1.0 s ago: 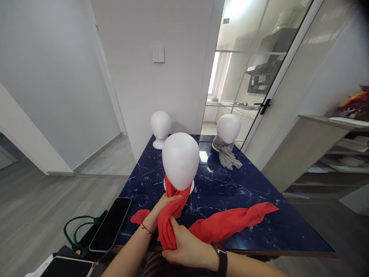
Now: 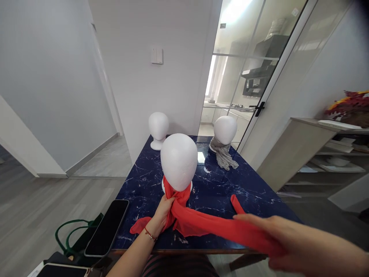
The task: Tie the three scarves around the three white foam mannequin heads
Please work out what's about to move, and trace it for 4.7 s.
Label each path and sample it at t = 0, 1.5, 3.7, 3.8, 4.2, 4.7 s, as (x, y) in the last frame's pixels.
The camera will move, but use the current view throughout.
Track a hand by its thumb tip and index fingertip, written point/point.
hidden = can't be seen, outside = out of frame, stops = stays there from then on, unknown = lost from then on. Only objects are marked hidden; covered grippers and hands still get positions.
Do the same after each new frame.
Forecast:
coral red scarf: (186, 215) (174, 196) (176, 195) (175, 195) (171, 209) (176, 202)
left hand: (180, 198)/(179, 188) (169, 190)/(177, 195) (171, 195)/(172, 193) (171, 199)/(170, 196) (170, 205)/(170, 206) (181, 218)/(182, 213)

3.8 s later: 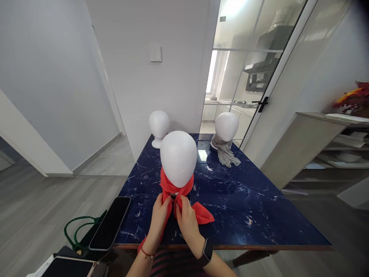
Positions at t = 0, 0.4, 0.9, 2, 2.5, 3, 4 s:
coral red scarf: (176, 192) (172, 206) (176, 199) (174, 199) (182, 198) stops
left hand: (171, 196)/(170, 193) (170, 202)/(171, 202) (181, 215)/(183, 209) (169, 207)/(167, 188) (173, 204)/(181, 196) (175, 199)/(181, 193) (177, 196)/(181, 187)
right hand: (179, 204)/(176, 196) (178, 212)/(177, 195) (173, 211)/(176, 196) (190, 206)/(184, 199) (189, 206)/(183, 198) (191, 202)/(187, 200) (186, 194)/(186, 189)

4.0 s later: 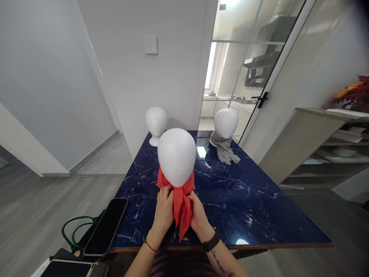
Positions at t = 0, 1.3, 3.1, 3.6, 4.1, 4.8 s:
left hand: (175, 197)/(180, 187) (174, 194)/(178, 186) (174, 194)/(178, 189) (174, 195)/(167, 191) (179, 197)/(178, 193) (171, 198)/(169, 203)

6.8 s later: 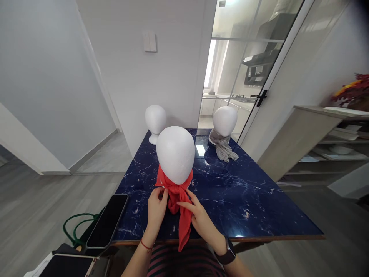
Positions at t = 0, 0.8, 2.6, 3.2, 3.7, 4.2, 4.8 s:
coral red scarf: (179, 196) (178, 196) (228, 192) (253, 175) (242, 167) (246, 170) (244, 169)
white foam mannequin head: (175, 155) (175, 155) (231, 151) (260, 145) (249, 139) stops
right hand: (190, 210)/(178, 203) (182, 195)/(183, 191) (229, 182)/(231, 167) (255, 168)/(253, 160) (245, 160)/(246, 151) (265, 191)/(259, 182) (182, 175)/(179, 174)

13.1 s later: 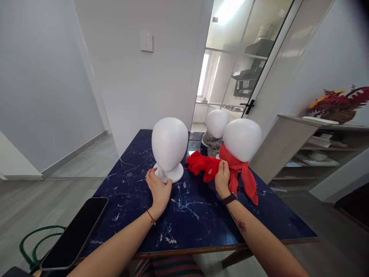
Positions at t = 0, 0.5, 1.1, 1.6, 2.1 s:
bright red scarf: (203, 165) (205, 170) (201, 179) (202, 179) (199, 183)
left hand: (168, 180)/(159, 169) (206, 195)/(206, 180) (190, 181)/(193, 177) (187, 182)/(188, 179) (202, 198)/(198, 203)
right hand: (223, 162)/(217, 165) (212, 169)/(208, 166) (213, 164)/(207, 159) (220, 161)/(224, 154) (209, 163)/(209, 160)

